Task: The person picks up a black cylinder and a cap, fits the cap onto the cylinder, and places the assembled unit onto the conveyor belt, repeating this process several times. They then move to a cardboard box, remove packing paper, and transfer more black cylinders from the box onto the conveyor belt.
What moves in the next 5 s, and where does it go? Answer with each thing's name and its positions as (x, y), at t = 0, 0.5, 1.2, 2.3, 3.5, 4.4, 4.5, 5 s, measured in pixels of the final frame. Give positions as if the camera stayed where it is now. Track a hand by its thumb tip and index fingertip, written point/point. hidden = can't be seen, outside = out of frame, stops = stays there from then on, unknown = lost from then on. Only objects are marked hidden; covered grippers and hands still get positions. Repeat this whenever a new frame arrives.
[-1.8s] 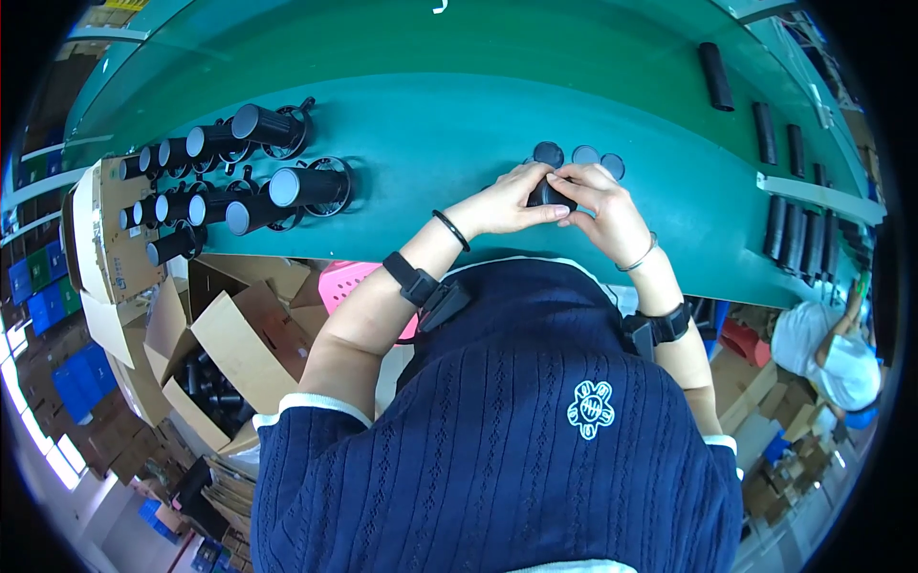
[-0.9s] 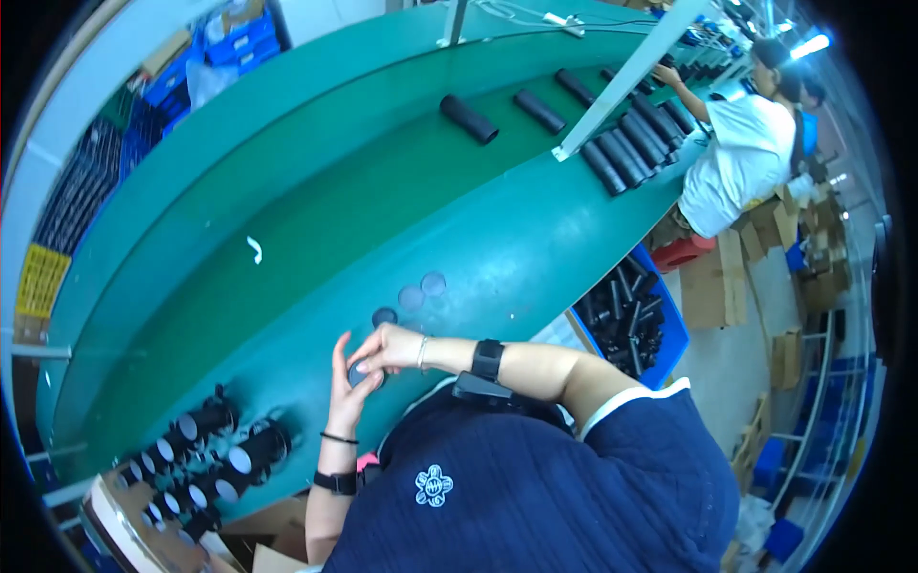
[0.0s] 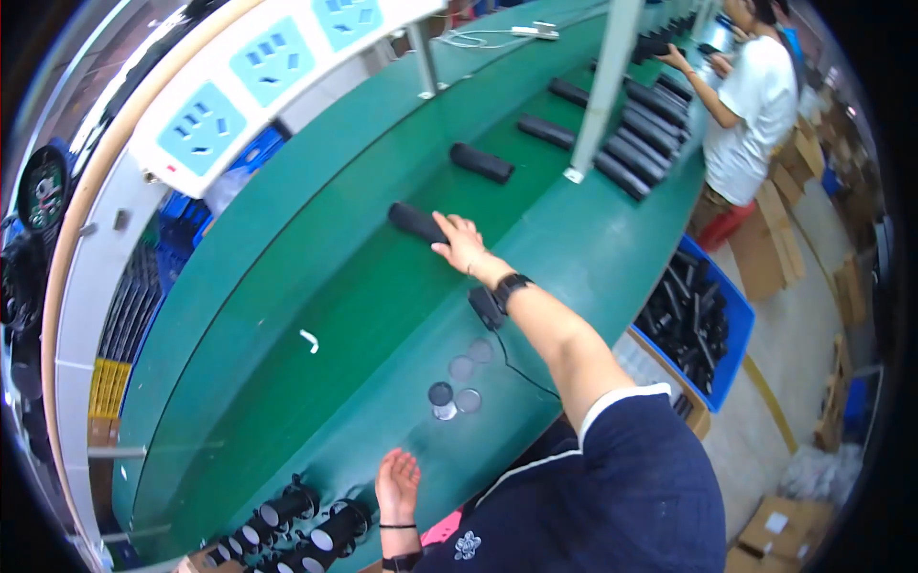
printed packing paper: hidden (650, 398) (654, 390) outside outside hidden hidden hidden
left hand: (390, 457)/(399, 450) (541, 401)/(550, 400) (603, 413)/(603, 417) (631, 450)/(628, 450) (604, 502)/(601, 498) (587, 393)/(579, 382) (591, 389)/(578, 374) (594, 393)/(586, 382)
right hand: (440, 250)/(440, 218) (633, 487)/(636, 479) (635, 447)/(642, 446) outside outside (644, 448)/(655, 451) (638, 448)/(650, 451) (617, 432)/(630, 426)

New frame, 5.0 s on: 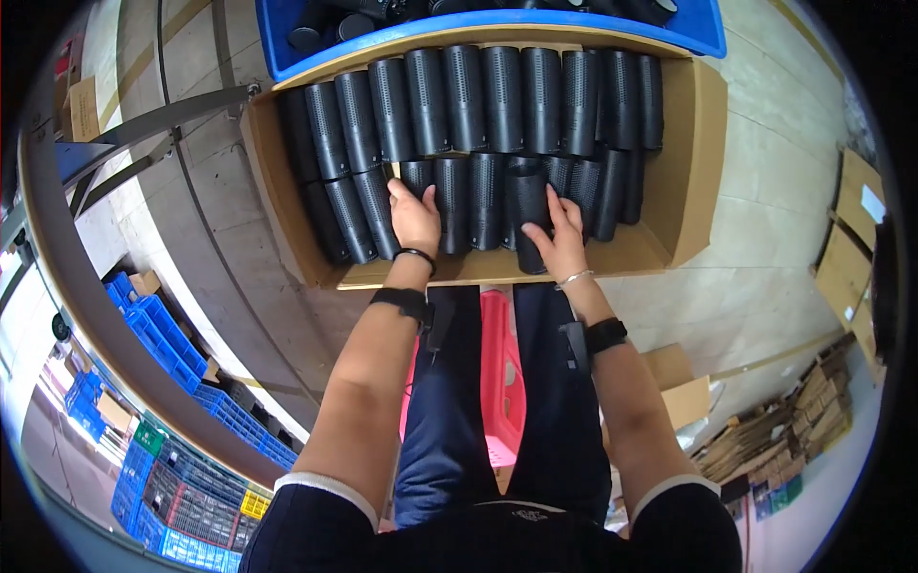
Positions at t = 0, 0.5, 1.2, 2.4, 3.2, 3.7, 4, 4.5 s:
bunch of black cylinders: (495, 203) (522, 209) (519, 215) (524, 244) outside (136, 488) (131, 462) (141, 431)
left hand: (430, 187)/(400, 183) (450, 209)/(419, 181) (474, 216)/(471, 184) (485, 249)/(510, 224) outside/(231, 546) (157, 481)/(152, 448) (153, 466)/(153, 432) (170, 468)/(174, 433)
right hand: (529, 225)/(551, 190) (612, 208)/(623, 186) (574, 216)/(565, 192) (586, 243)/(559, 218) (232, 563)/(241, 517) (98, 439)/(119, 427) (94, 414)/(104, 375) (84, 333)/(83, 289)

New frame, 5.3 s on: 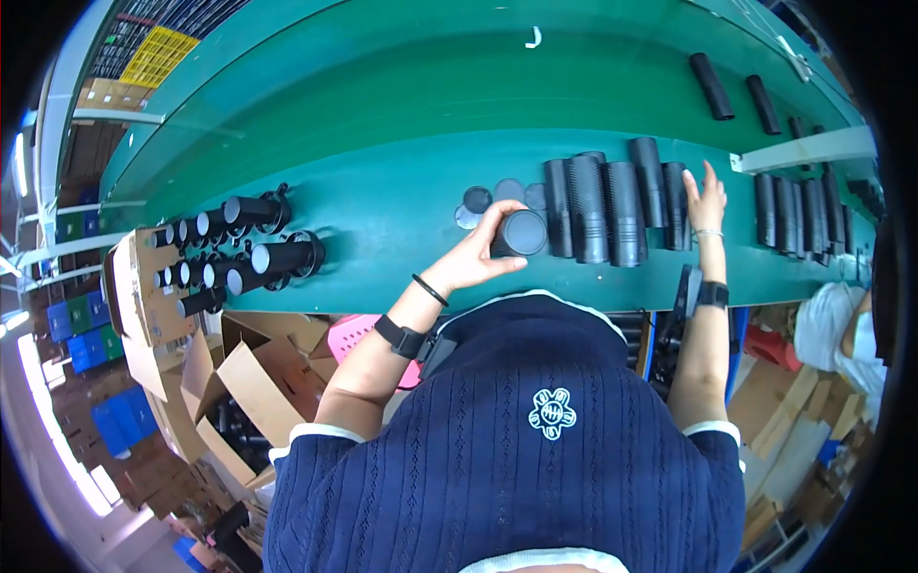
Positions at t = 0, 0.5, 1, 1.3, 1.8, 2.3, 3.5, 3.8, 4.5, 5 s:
black cylinder: (519, 233) (440, 261) (383, 254) (380, 255) (650, 69) (646, 54) stops
black cylinder: (559, 208) (559, 208) (559, 208) (559, 208) (559, 214) (548, 206) (566, 56) (566, 55) (639, 55) (639, 55)
black cylinder: hidden hidden hidden hidden (566, 194) (566, 194) (566, 194) (561, 196) (470, 191) (449, 151)
round dark cap: (525, 232) (470, 259) (418, 255) hidden hidden hidden hidden hidden hidden hidden
left hand: (528, 266)/(521, 204) (475, 294)/(469, 239) (425, 253)/(433, 233) (373, 264)/(414, 241) (596, 192)/(559, 181) (537, 230)/(548, 182) (530, 165)/(527, 166) (573, 189)/(541, 163) (459, 209)/(482, 168) (387, 160)/(419, 145)
right hand: (689, 174)/(707, 162) (480, 245)/(474, 238) (439, 246)/(437, 231) (488, 276)/(471, 223) (652, 93)/(670, 76) (596, 151)/(588, 120) (571, 91)/(596, 56) (565, 81)/(586, 60) (516, 235)/(515, 186) (482, 189)/(495, 139)

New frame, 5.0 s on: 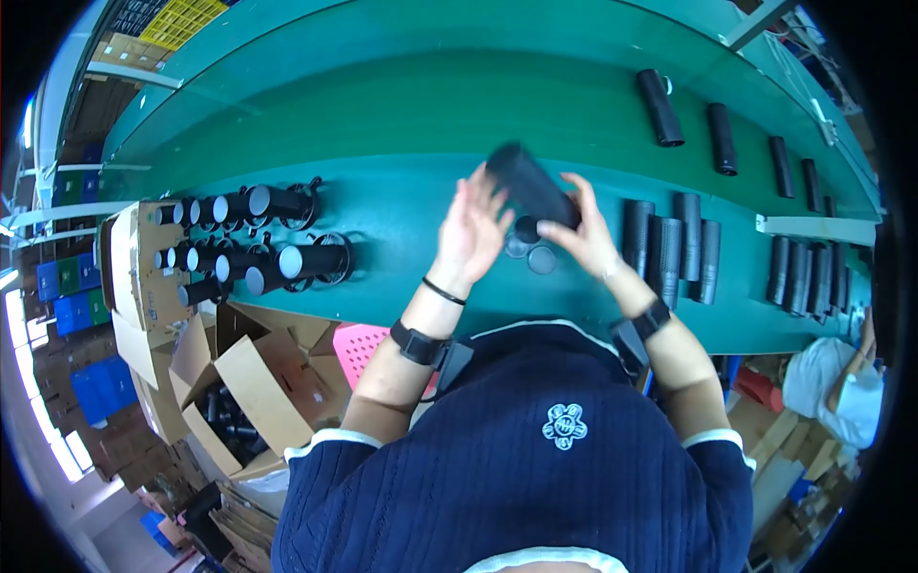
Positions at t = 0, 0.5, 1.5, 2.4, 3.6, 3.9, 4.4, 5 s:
black cylinder: (532, 188) (650, 107) stops
black cylinder: (637, 236) (609, 244) (518, 270) (457, 229) (580, 95) stops
black cylinder: hidden hidden (639, 249) (639, 249) (601, 264) (598, 294) (590, 276) (476, 87)
round dark cap: hidden hidden hidden hidden (607, 264) (608, 296) (593, 273) hidden
left hand: (456, 180)/(486, 167) (465, 199)/(485, 193) (518, 288)/(517, 239) (374, 197)/(411, 188) (606, 289)/(609, 241) (596, 325)/(616, 279) (596, 281)/(605, 256) (416, 228)/(428, 224)
right hand: (545, 226)/(564, 177) (571, 128)/(594, 91) (544, 262)/(521, 233) (463, 278)/(457, 205) (623, 286)/(632, 249) (624, 294)/(616, 272) (610, 287)/(611, 256) (473, 129)/(470, 93)

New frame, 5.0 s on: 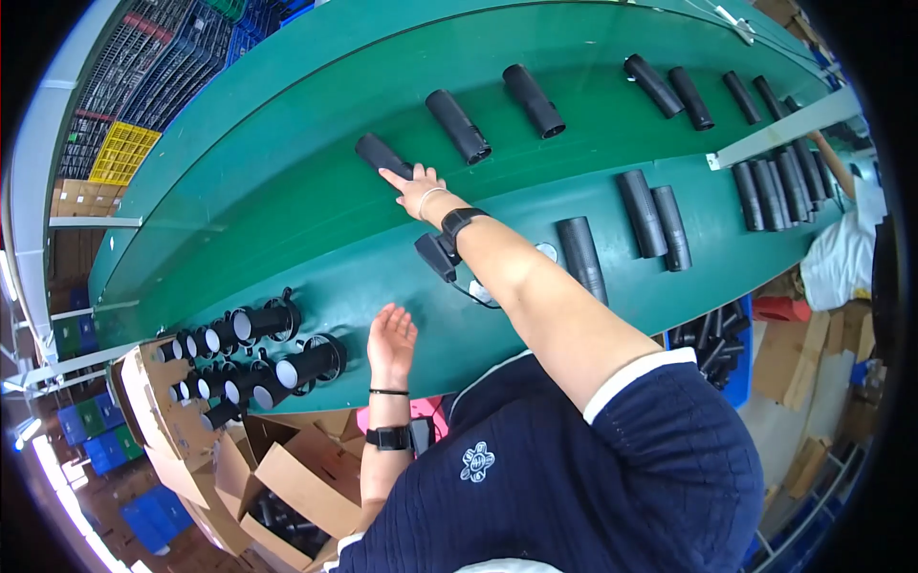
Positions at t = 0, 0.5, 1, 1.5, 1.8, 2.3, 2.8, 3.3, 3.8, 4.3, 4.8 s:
black cylinder: (386, 158) (459, 152) stops
black cylinder: (581, 258) (575, 270) (583, 306) (593, 306) (588, 299) (588, 307) (389, 182) (366, 178) stops
black cylinder: (641, 213) (641, 213) (641, 213) (641, 213) (641, 213) (641, 213) (637, 197) (600, 250) (586, 302) (480, 247) (314, 201)
black cylinder: (671, 228) (671, 228) (671, 228) (671, 228) (671, 228) (671, 228) (671, 228) (671, 228) (671, 228) (671, 228) (631, 230)
round dark cap: (545, 254) (535, 257) (587, 303) (594, 300) (586, 292) (585, 300) hidden hidden hidden hidden hidden
round dark cap: hidden hidden hidden hidden hidden hidden hidden (614, 243) (593, 304) (461, 221) hidden
left hand: (381, 310)/(392, 301) (528, 277)/(521, 252) (583, 334)/(590, 285) (594, 332)/(596, 285) (593, 325)/(587, 281) (592, 331)/(587, 285) (406, 188)/(375, 184) (511, 235)/(503, 199) (588, 332)/(595, 280) (486, 238)/(462, 206) (331, 184)/(301, 179)
right hand: (398, 198)/(383, 166) (568, 289)/(582, 239) (603, 303)/(592, 282) (606, 296)/(600, 272) (585, 327)/(598, 270) (586, 328)/(596, 282) (628, 215)/(652, 185) (593, 276)/(614, 232) (610, 293)/(598, 276) (638, 244)/(646, 227) (612, 254)/(629, 213)

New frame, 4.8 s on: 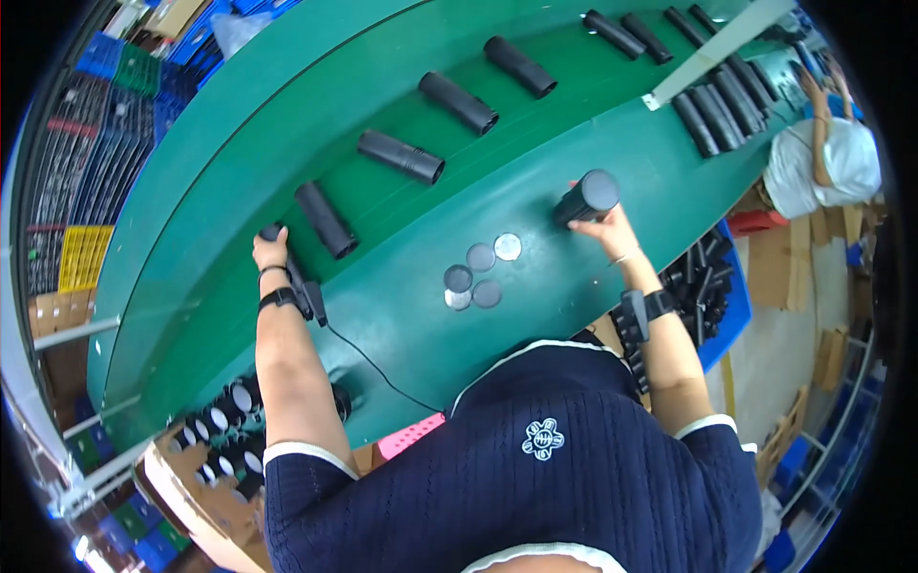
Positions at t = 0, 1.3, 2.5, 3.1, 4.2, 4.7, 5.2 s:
black cylinder: (278, 246) (291, 230) (291, 230) hidden hidden hidden hidden
black cylinder: (587, 199) (538, 316) (354, 259) hidden hidden hidden hidden
left hand: (290, 226)/(260, 228) (555, 314)/(540, 279) (523, 233)/(526, 226) (613, 331)/(610, 332) (636, 307)/(630, 292) (642, 330)/(637, 309) (638, 325)/(632, 326)
right hand: (574, 226)/(582, 181) (551, 288)/(534, 282) (574, 418)/(570, 418) (616, 408)/(615, 407) (647, 373)/(653, 375) (647, 370)/(648, 368) (650, 370)/(643, 363)

